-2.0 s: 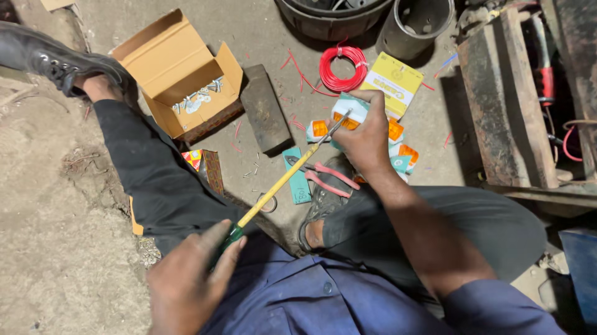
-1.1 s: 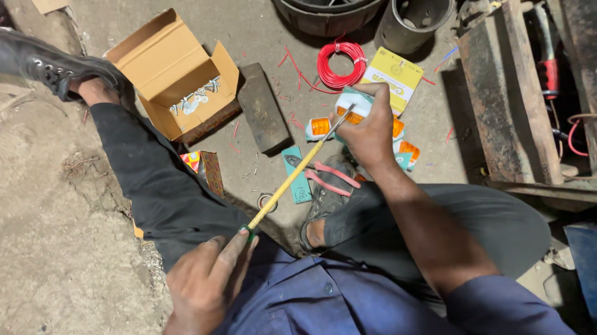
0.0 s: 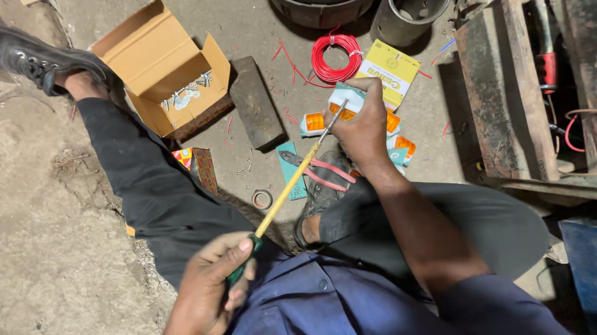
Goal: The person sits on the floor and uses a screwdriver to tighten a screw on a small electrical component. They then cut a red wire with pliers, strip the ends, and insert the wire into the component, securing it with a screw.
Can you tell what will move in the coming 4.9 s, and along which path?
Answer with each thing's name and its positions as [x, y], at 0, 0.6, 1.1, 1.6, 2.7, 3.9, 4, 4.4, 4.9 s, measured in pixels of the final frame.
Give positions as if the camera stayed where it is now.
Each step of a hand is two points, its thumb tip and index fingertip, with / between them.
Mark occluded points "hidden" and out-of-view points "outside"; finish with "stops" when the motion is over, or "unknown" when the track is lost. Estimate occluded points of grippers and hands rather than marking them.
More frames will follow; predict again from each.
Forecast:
yellow screwdriver with green handle: [283, 197] [269, 187] [277, 199] [268, 183] [276, 185] [271, 195] [271, 194] [276, 192] [284, 200]
left hand: [250, 239]/[260, 237] [242, 249]/[229, 237] [238, 241]/[251, 235] [239, 236]/[202, 210] [245, 231]/[235, 220] [247, 248]/[233, 240] [244, 252]/[229, 242] [246, 243]/[232, 237] [240, 228]/[257, 234]
right hand: [326, 111]/[352, 83] [321, 115]/[345, 88] [319, 119]/[341, 92] [323, 115]/[346, 89] [328, 113]/[350, 89] stops

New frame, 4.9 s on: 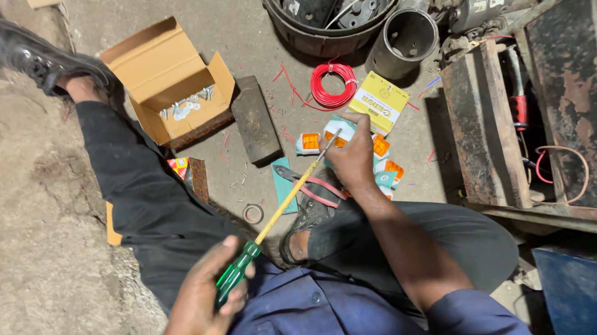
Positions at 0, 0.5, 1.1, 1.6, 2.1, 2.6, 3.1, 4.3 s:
yellow screwdriver with green handle: [277, 215] [271, 215] [263, 213] [267, 220] [266, 233] [269, 227] [264, 211] [249, 158]
orange indicator lamp on teal bracket: [339, 132] [331, 141] [331, 140] [329, 139] [327, 142] [326, 144] [327, 141] [306, 175]
left hand: [232, 241]/[247, 248] [233, 253]/[235, 248] [243, 268]/[236, 259] [238, 257]/[230, 257] [235, 263]/[244, 261] [248, 262]/[245, 256] [252, 254]/[240, 253] [254, 189]/[246, 182]
right hand: [320, 139]/[345, 116] [315, 150]/[337, 127] [313, 147]/[336, 121] [312, 148]/[334, 125] [309, 151]/[331, 126] [310, 152]/[335, 127] [319, 148]/[341, 123] [304, 165]/[323, 147]

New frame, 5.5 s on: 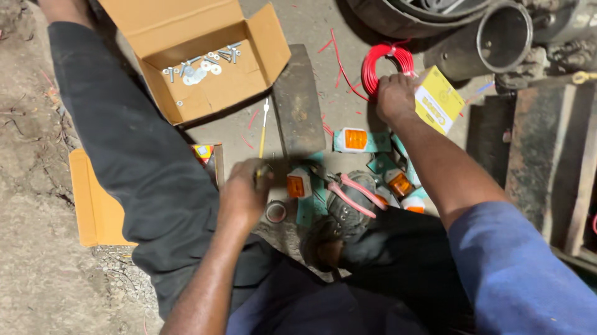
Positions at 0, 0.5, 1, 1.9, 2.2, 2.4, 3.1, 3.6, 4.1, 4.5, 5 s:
yellow screwdriver with green handle: [261, 149] [262, 152] [290, 202] stops
coil of red wire: [386, 69] [403, 83] [402, 189] [361, 237] [367, 240] [379, 235] [438, 211] [420, 234] [390, 141] [351, 124] [370, 152]
pliers with pink handles: [347, 191] [347, 191] [347, 191] [347, 191] [347, 191] [347, 191] [347, 191] [347, 191] [347, 191] [347, 191] [332, 180]
left hand: [267, 176]/[263, 165] [272, 167]/[264, 158] [376, 192]/[371, 153] [305, 144]/[305, 142] [320, 159]/[310, 157] [341, 175]/[333, 168] [307, 232]/[307, 219] [255, 226]/[262, 226] [186, 182]/[185, 172] [228, 172]/[228, 162] [251, 179]/[259, 163]
right hand: [384, 95]/[385, 78] [415, 67]/[405, 66] [420, 132]/[391, 125] [332, 220]/[317, 202] [331, 208]/[317, 191] [339, 193]/[330, 177] [409, 149]/[397, 143] [377, 156]/[368, 153] [350, 107]/[356, 96] [322, 144]/[328, 128] [326, 178]/[332, 170]

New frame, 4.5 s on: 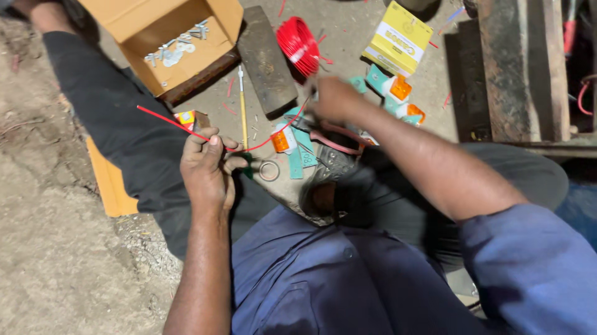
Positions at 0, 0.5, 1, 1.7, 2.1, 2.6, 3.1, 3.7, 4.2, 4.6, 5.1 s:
pliers with pink handles: [326, 136] [319, 135] [368, 118] [358, 147] [325, 123] [318, 119] [318, 128] [327, 123] stops
left hand: [215, 137]/[214, 130] [229, 129]/[236, 117] [275, 102]/[284, 95] [284, 88]/[290, 83] [236, 91]/[239, 83] [239, 102]/[244, 98] [254, 93]/[254, 87] [271, 100]/[274, 97] [288, 109]/[286, 106] [294, 106]/[289, 100] [296, 102]/[298, 102]
right hand: [307, 109]/[311, 94] [322, 145]/[327, 138] [376, 150]/[350, 133] [349, 144]/[328, 148] [392, 85]/[343, 105] [388, 65]/[367, 62] [324, 150]/[328, 133] [346, 150]/[332, 128] [350, 144]/[330, 118] stops

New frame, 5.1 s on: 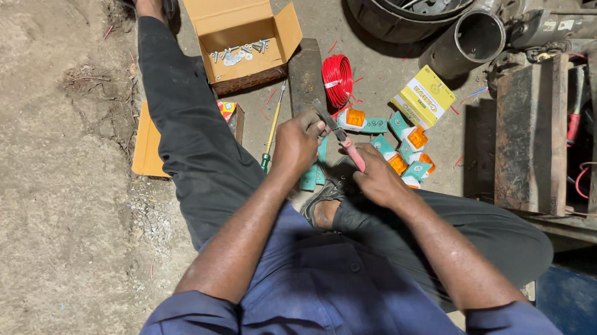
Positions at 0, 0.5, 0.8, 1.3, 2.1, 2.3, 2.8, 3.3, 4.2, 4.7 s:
pliers with pink handles: [346, 142] [341, 140] [340, 140] [351, 134] [352, 140] [373, 146] [332, 182] [334, 170] [356, 187] [356, 187]
left hand: [322, 126]/[324, 127] [340, 125]/[325, 120] [346, 120]/[327, 115] [338, 111]/[333, 106] [335, 108]/[316, 119] [277, 88]/[276, 95] [230, 83]/[238, 82] [300, 116]/[303, 121] [375, 149]/[375, 143] [379, 168]/[376, 174]
right hand: [359, 173]/[350, 152] [350, 176]/[338, 169] [340, 179]/[325, 162] [355, 177]/[342, 153] [344, 159]/[331, 134] [362, 175]/[351, 152] [346, 198]/[345, 194] [335, 170]/[337, 144] [398, 162]/[390, 150] [400, 161]/[404, 156]

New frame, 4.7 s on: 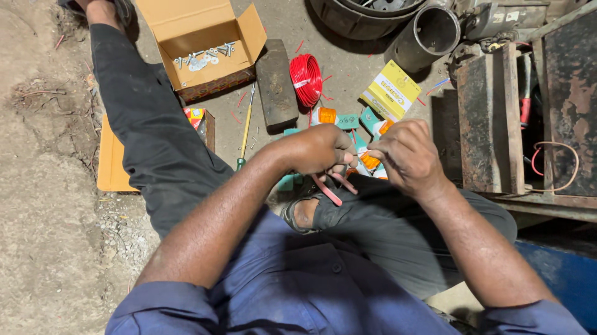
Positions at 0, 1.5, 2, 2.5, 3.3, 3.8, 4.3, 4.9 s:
left hand: [353, 162]/[352, 169] [340, 141]/[345, 134] [346, 141]/[346, 141] [344, 141]/[344, 131] [350, 156]/[353, 129] [337, 152]/[340, 143] [336, 145]/[336, 149] [340, 140]/[342, 148]
right hand: [372, 153]/[376, 149] [372, 130]/[374, 149] [351, 138]/[363, 136] [365, 128]/[359, 145] [357, 141]/[342, 142] [347, 156]/[344, 155] [341, 151]/[338, 152] [345, 148]/[353, 143]

